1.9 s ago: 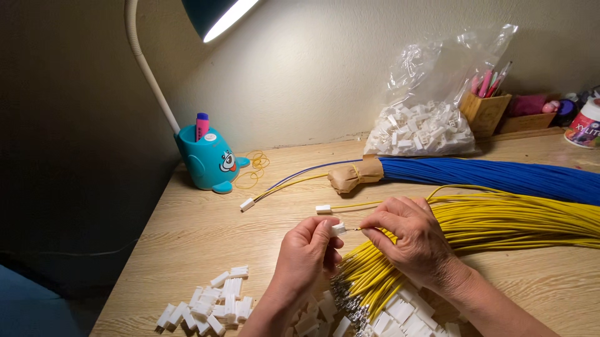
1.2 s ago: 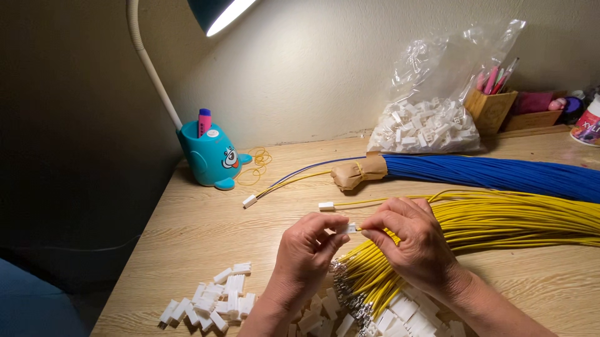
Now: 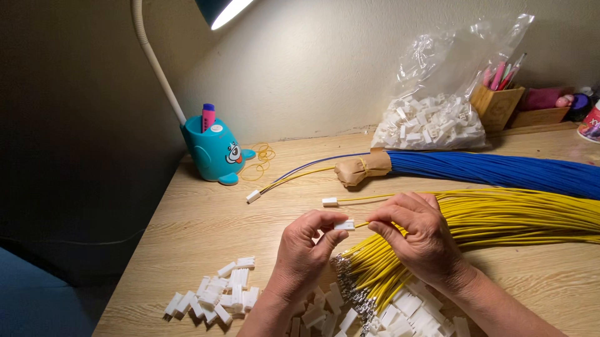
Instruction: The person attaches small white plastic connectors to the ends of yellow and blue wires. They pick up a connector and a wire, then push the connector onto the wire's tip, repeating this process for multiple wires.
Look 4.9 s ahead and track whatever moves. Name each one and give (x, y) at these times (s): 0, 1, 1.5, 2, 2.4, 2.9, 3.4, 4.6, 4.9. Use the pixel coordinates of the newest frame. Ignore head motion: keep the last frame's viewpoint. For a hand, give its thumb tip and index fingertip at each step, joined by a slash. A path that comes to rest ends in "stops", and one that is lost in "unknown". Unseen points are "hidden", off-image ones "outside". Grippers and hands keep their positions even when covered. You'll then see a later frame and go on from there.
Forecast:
small white plastic connector: (344, 225) (331, 193) stops
yellow wire with metal tip: (365, 224) (355, 193) stops
yellow wire with metal tip: hidden (360, 221) (355, 232) (356, 231) (355, 232) (346, 222) (358, 204) stops
left hand: (346, 231)/(346, 220) (326, 280)/(330, 272) (311, 275)/(316, 284) (309, 286)/(319, 286) (305, 277)/(313, 278) (307, 213)/(315, 211) (318, 216)/(319, 204) (332, 222)/(321, 209) (317, 210)/(317, 201)
right hand: (368, 225)/(369, 222) (369, 222)/(366, 221) (361, 230)/(361, 230) (361, 231)/(362, 230) (362, 230)/(361, 230) (349, 219)/(355, 225) (365, 204)/(365, 205) (362, 210)/(361, 209) (363, 210)/(361, 209)

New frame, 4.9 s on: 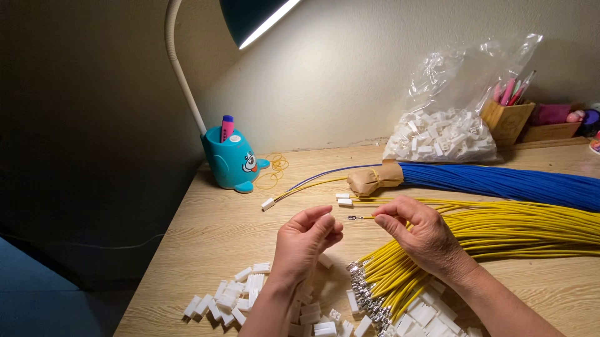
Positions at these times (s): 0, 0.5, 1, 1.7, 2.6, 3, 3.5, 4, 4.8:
small white plastic connector: (329, 223) (323, 218) (337, 222) (343, 228) (350, 234) (351, 232) (353, 234) (354, 232) (343, 218)
yellow wire with metal tip: (371, 217) (373, 216) (376, 214) (374, 224) (369, 233) (368, 232) (368, 234) (367, 231) (364, 216)
left hand: (332, 218)/(331, 210) (336, 221)/(333, 211) (342, 228)/(339, 223) (344, 229)/(347, 223) (349, 234)/(350, 230) (353, 233)/(352, 230) (352, 234)/(351, 230) (352, 232)/(352, 228) (325, 253)/(329, 231)
right hand: (377, 219)/(375, 218) (378, 217)/(377, 217) (381, 216)/(378, 215) (380, 226)/(378, 223) (371, 230)/(373, 233) (368, 231)/(372, 233) (370, 231)/(372, 234) (367, 230)/(372, 231) (368, 216)/(360, 202)

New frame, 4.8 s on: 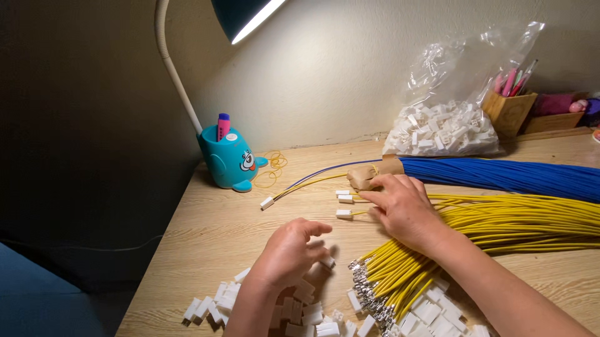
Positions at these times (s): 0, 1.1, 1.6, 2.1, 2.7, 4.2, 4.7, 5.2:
small white plastic connector: (327, 261) (335, 227) (337, 220) (338, 219) (345, 222) (349, 222) stops
yellow wire with metal tip: hidden (366, 238) (375, 217) (374, 217) (375, 221) (371, 223) stops
left hand: (327, 251)/(330, 229) (339, 235)/(341, 227) (335, 215)/(337, 211) (336, 219)/(336, 211) (343, 223)/(343, 215) (351, 225)/(346, 216) (352, 225)/(347, 217) (356, 230)/(349, 221)
right hand: (370, 212)/(361, 198) (371, 236)/(373, 238) (381, 217)/(377, 217) (379, 218)/(379, 219) (378, 220)/(381, 217) (373, 221)/(379, 221) (372, 222)/(377, 222) (366, 224)/(372, 227)

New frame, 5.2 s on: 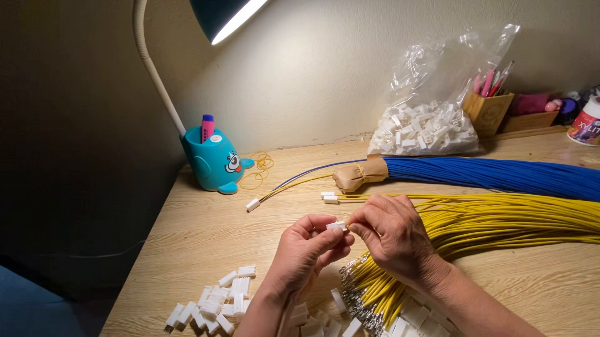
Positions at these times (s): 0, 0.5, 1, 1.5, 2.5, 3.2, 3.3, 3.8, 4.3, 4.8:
small white plastic connector: hidden hidden (249, 271) (278, 256) (337, 228) (337, 230) (337, 230) (336, 228) (335, 229) (342, 228)
yellow wire with metal tip: hidden hidden (364, 256) (361, 222) (361, 223) (357, 223) stops
left hand: (340, 230)/(333, 221) (252, 238)/(253, 221) (250, 276)/(250, 267) (259, 278)/(254, 266) (333, 232)/(336, 222) (335, 231)/(338, 223) (334, 230)/(338, 223) (333, 230)/(336, 222) (331, 230)/(335, 223) (340, 229)/(340, 223)
right hand: (349, 224)/(356, 227) (354, 225)/(353, 217) (367, 250)/(370, 252) (366, 220)/(362, 223) (365, 221)/(366, 221) (360, 222)/(361, 220) (361, 222)/(361, 221) (361, 222)/(361, 220) (360, 223)/(361, 221) (356, 224)/(359, 224)

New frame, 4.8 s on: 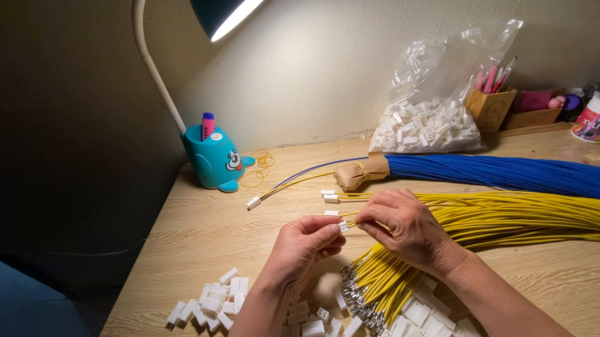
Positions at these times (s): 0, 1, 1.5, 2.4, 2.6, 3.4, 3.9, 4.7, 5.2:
small white plastic connector: (342, 227) (340, 241) (340, 241) (340, 241) (340, 241) hidden hidden hidden hidden
small white plastic connector: hidden hidden (232, 272) (340, 227) (334, 227) (328, 220) (333, 222) (340, 228) (337, 227)
yellow wire with metal tip: hidden hidden (366, 257) (368, 216) (369, 213) (364, 220) (364, 221) stops
left hand: (340, 227)/(341, 221) (268, 231)/(263, 213) (234, 275)/(227, 280) (343, 229)/(344, 224) (336, 229)/(337, 218) (327, 218)/(330, 215) (327, 214)/(332, 217) (337, 218)/(338, 227) (331, 221)/(338, 221)
right hand: (356, 222)/(359, 222) (363, 244)/(367, 245) (367, 250)/(368, 255) (372, 214)/(369, 216) (374, 212)/(372, 215) (369, 220)/(371, 220) (368, 222)/(371, 223) stops

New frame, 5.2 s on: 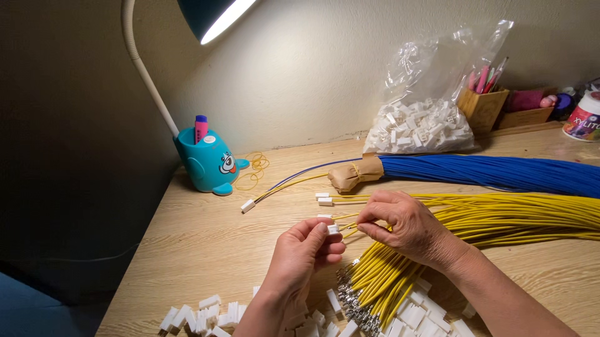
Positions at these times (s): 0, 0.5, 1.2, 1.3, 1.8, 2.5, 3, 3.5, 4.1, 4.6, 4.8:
left hand: (326, 224)/(333, 223) (327, 223)/(333, 223) (326, 224)/(332, 221) (326, 224)/(331, 221) (327, 222)/(331, 223) (335, 226)/(336, 225) stops
right hand: (358, 225)/(362, 225) (358, 225)/(363, 226) (357, 225)/(364, 228) (357, 226)/(364, 228) (358, 226)/(364, 229) (353, 232)/(360, 233) (351, 231)/(359, 234) (350, 230)/(358, 232) stops

